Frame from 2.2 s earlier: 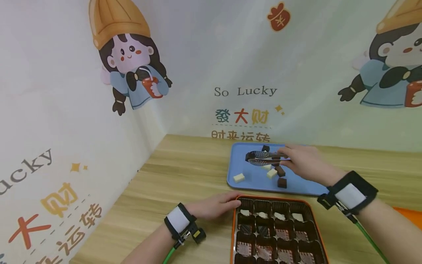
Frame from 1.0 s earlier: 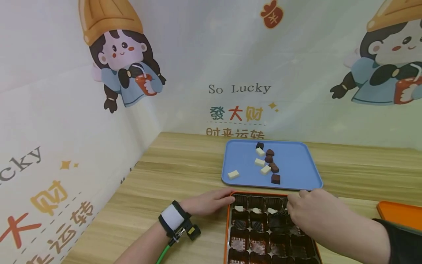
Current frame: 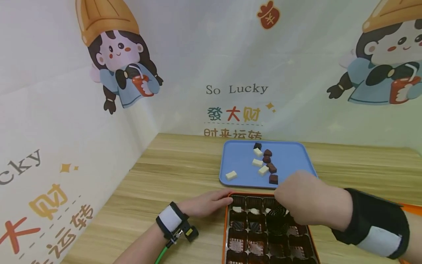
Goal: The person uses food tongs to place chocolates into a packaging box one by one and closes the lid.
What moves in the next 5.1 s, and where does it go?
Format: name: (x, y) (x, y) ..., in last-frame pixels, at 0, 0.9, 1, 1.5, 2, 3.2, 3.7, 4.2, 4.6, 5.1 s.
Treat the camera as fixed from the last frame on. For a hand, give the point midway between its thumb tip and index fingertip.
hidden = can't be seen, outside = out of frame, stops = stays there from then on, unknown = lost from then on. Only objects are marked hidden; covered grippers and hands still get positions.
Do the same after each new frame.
metal food tongs: (278, 213) (271, 136) (268, 137) (268, 140) (269, 142) (310, 198) (314, 219) (299, 222) (298, 221) (310, 212)
dark square chocolate: (257, 146) (257, 146) (257, 146) (257, 146) (258, 146) (288, 199) (296, 222) hidden hidden hidden
right hand: (281, 201) (269, 136) (268, 135) (267, 138) (267, 142) (316, 193) (318, 213) (300, 207) (298, 208) (310, 203)

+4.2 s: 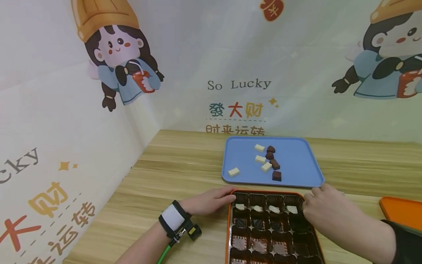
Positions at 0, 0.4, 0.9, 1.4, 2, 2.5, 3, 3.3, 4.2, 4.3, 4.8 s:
metal food tongs: (303, 220) (302, 219) (315, 209) (289, 170) (243, 166) (244, 169) (264, 176) (267, 202) (245, 235) (243, 236) (251, 228)
white chocolate piece: (233, 172) (233, 172) (233, 172) (233, 172) (233, 172) (232, 173) (242, 176) (243, 202) (237, 239) (237, 241) (239, 242)
right hand: (304, 205) (303, 205) (315, 201) (288, 169) (242, 157) (245, 163) (264, 175) (269, 199) (249, 225) (248, 227) (258, 220)

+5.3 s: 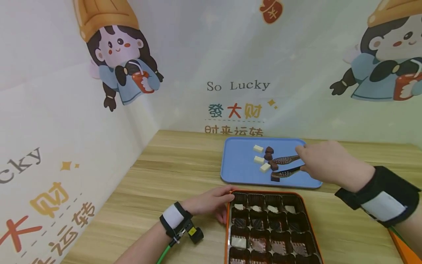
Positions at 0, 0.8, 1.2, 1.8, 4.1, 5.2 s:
metal food tongs: (289, 166) (269, 161) (271, 161) (285, 173) hidden (285, 182)
white chocolate piece: (265, 167) (265, 167) (265, 167) (262, 172) hidden (258, 245)
right hand: (289, 165) (269, 149) (271, 151) (283, 169) unknown

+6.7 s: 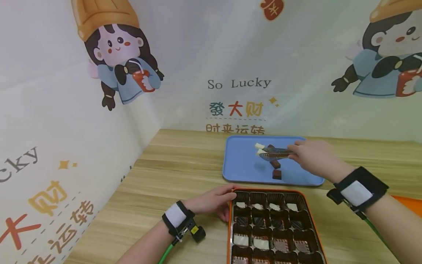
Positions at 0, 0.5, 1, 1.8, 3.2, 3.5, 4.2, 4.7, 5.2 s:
metal food tongs: (278, 153) (303, 195) (305, 230) (286, 241) (277, 138) (269, 143) (277, 147) (309, 190) (327, 234)
white chocolate piece: (262, 153) (276, 193) (285, 233) (280, 241) stops
white chocolate piece: (259, 146) (259, 146) (259, 146) (259, 146) (259, 146) (259, 146) (259, 145) (284, 186) (305, 233)
right hand: (279, 155) (305, 192) (311, 229) (291, 223) (277, 140) (270, 143) (276, 149) (314, 189) (335, 228)

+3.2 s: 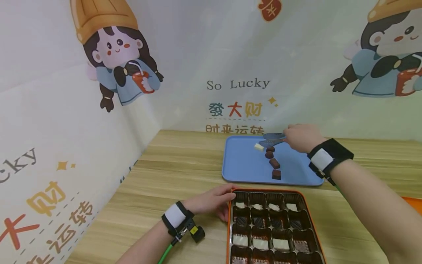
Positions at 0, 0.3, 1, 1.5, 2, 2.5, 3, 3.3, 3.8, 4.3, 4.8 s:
metal food tongs: (276, 139) (269, 143) (277, 147) (308, 190) (326, 234) (318, 236) (307, 240) (307, 241) (315, 197) (300, 168) (290, 170)
white chocolate piece: (258, 147) (259, 147) (259, 145) (283, 186) (304, 233) (300, 240) (298, 240) (302, 246) stops
right hand: (277, 140) (270, 143) (276, 149) (313, 188) (334, 228) (323, 229) (312, 224) (312, 223) (318, 196) (299, 167) (288, 168)

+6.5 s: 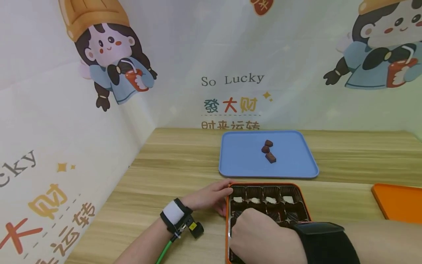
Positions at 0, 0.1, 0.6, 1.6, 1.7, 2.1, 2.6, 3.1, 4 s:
metal food tongs: (266, 220) (266, 218) (269, 207) (278, 156) (278, 156) (281, 160) (286, 210) (278, 245) hidden
brown square chocolate: (270, 158) (270, 158) (270, 158) (269, 158) (268, 157) (266, 159) (262, 209) (260, 252) hidden
right hand: (239, 241) (238, 239) (274, 204) (278, 157) (278, 157) (282, 164) (290, 205) (285, 239) (268, 236)

